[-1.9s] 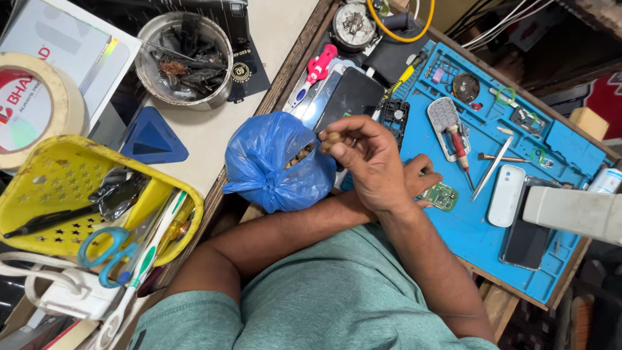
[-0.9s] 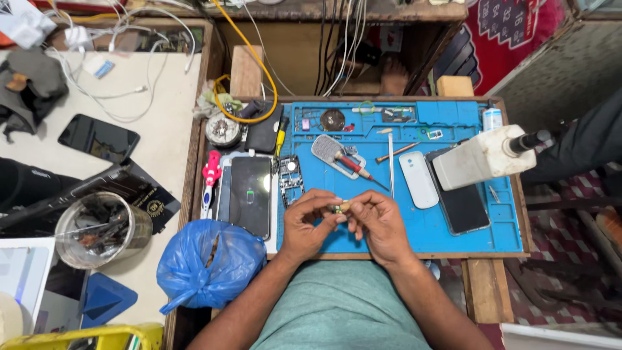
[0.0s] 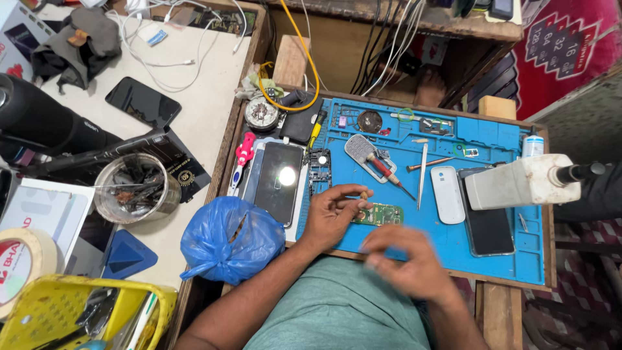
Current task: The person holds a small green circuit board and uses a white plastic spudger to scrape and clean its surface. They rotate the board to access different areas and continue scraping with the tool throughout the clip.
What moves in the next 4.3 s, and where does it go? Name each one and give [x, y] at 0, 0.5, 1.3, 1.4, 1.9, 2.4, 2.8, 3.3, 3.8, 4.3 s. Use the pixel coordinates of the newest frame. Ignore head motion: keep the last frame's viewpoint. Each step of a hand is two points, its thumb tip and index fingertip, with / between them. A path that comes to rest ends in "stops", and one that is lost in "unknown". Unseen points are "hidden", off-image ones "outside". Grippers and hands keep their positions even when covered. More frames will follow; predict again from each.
peanut in shell: [364, 195] [375, 213] [379, 213] [380, 214] [372, 215] [373, 212] [374, 210] [374, 207] [374, 213] [375, 213]
left hand: [361, 202]/[364, 188] [373, 217]/[374, 208] [372, 222]/[379, 207] [372, 226]/[379, 207] [366, 221]/[370, 209] [363, 218]/[365, 209] [370, 214]/[374, 204] [373, 215]/[375, 204] [375, 219]/[375, 210] [372, 219]/[373, 209]
right hand: [366, 261]/[364, 248] [373, 224]/[375, 199] [380, 217]/[377, 200] [381, 216]/[377, 200] [374, 231]/[373, 199] [378, 221]/[373, 200] [373, 217]/[374, 197] [381, 213]/[378, 202] [380, 214]/[378, 208] [383, 212]/[380, 208]

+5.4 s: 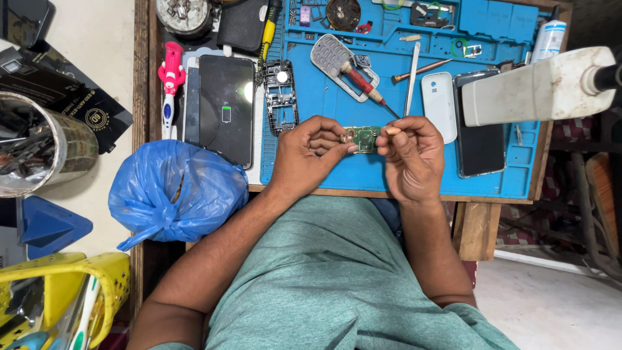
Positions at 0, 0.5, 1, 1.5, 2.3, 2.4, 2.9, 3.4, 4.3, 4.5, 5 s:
peanut in shell: [346, 139] [346, 128] [343, 131] [344, 128] [341, 123] [341, 124] [342, 127] [343, 131] [352, 140] [353, 143] [355, 143]
left hand: [351, 146]/[343, 135] [351, 138]/[343, 127] [349, 140]/[341, 128] [349, 138]/[341, 126] [345, 133]/[338, 118] [345, 133]/[339, 119] [345, 134]/[341, 120] [343, 135]/[341, 123] [344, 145]/[350, 134] [346, 148]/[352, 138] [344, 150]/[352, 145]
right hand: [402, 137]/[399, 129] outside unknown

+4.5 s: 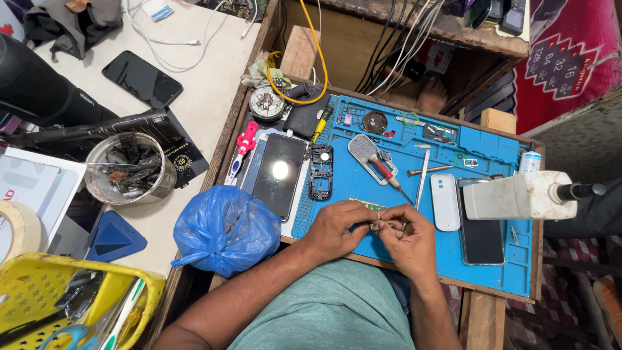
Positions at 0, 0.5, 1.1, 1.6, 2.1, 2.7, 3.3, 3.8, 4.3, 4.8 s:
peanut in shell: [376, 224] [378, 224] [378, 225] [377, 224] [371, 214] [365, 207] [350, 194] [358, 202] [362, 205] [365, 205]
left hand: [371, 226]/[376, 218] [369, 227]/[376, 223] [370, 230]/[378, 223] [375, 227]/[375, 219] [376, 220]/[370, 207] [373, 215]/[365, 201] [360, 202]/[349, 188] [365, 213]/[358, 198] [368, 214]/[362, 200] [370, 214]/[366, 199]
right hand: [379, 221]/[382, 217] [377, 221]/[386, 224] [378, 220]/[386, 225] [383, 219]/[389, 220] [383, 218]/[382, 212] [382, 217]/[380, 209] [368, 266]/[372, 247] [391, 234]/[392, 226] [374, 225]/[374, 206] [378, 220]/[376, 205]

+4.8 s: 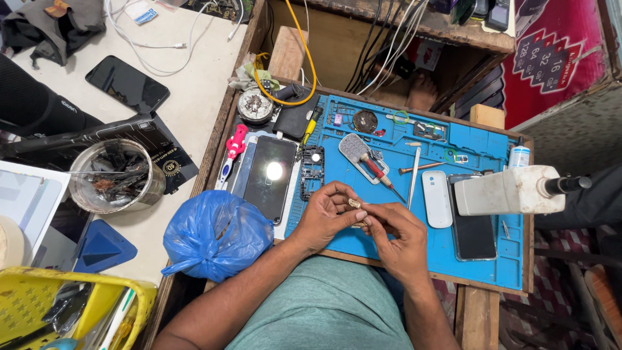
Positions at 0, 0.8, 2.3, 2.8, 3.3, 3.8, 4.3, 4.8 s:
peanut in shell: [355, 203] [355, 204] [360, 209] [359, 209] [365, 216] [428, 240] hidden hidden
left hand: [360, 212]/[355, 198] [358, 212]/[354, 197] [360, 219]/[362, 201] [359, 219]/[359, 201] [367, 225]/[367, 210] [370, 232]/[370, 217] [364, 307]/[392, 285] [365, 321]/[378, 305]
right hand: [368, 218]/[365, 203] [378, 211]/[384, 203] outside [368, 245]/[383, 224] [367, 239]/[373, 210] [435, 243]/[440, 229] [545, 250]/[548, 243] [549, 255]/[552, 248]

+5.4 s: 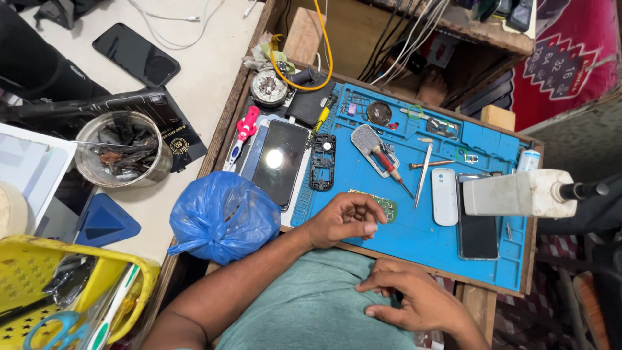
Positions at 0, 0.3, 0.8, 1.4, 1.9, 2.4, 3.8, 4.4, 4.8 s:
peanut in shell: hidden hidden hidden hidden hidden hidden hidden [253, 191] [290, 160]
left hand: [374, 230]/[381, 224] [377, 228]/[383, 219] [379, 231]/[387, 217] [388, 228]/[391, 215] [388, 231]/[390, 217] [384, 227]/[388, 216] [383, 228]/[388, 214] [381, 230]/[385, 217] [371, 241]/[385, 219]
right hand: [366, 314]/[357, 288] [359, 301]/[351, 269] [247, 249]/[232, 232] [233, 235]/[240, 217] [232, 241]/[230, 221] [231, 229]/[213, 216] [226, 219]/[223, 203] [252, 204]/[244, 183] [295, 172]/[285, 146]

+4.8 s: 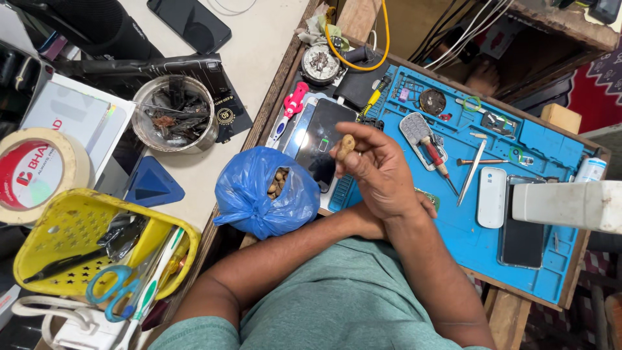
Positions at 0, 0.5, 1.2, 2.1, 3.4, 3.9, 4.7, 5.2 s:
peanut in shell: [346, 146] [368, 152] [433, 208] [434, 204] [426, 208] [434, 206] [428, 208] [425, 204]
left hand: [416, 238]/[434, 217] [409, 221]/[420, 202] [429, 216]/[437, 202] [431, 212]/[436, 201] [427, 212]/[428, 208] [427, 208]/[431, 202] [423, 214]/[428, 205] [424, 209]/[425, 201]
right hand: [350, 159]/[342, 130] [375, 164]/[374, 142] [435, 218]/[434, 203] [434, 219]/[443, 203] [415, 220]/[425, 191] [422, 213]/[427, 187] [421, 222]/[428, 191] [418, 214]/[425, 187]

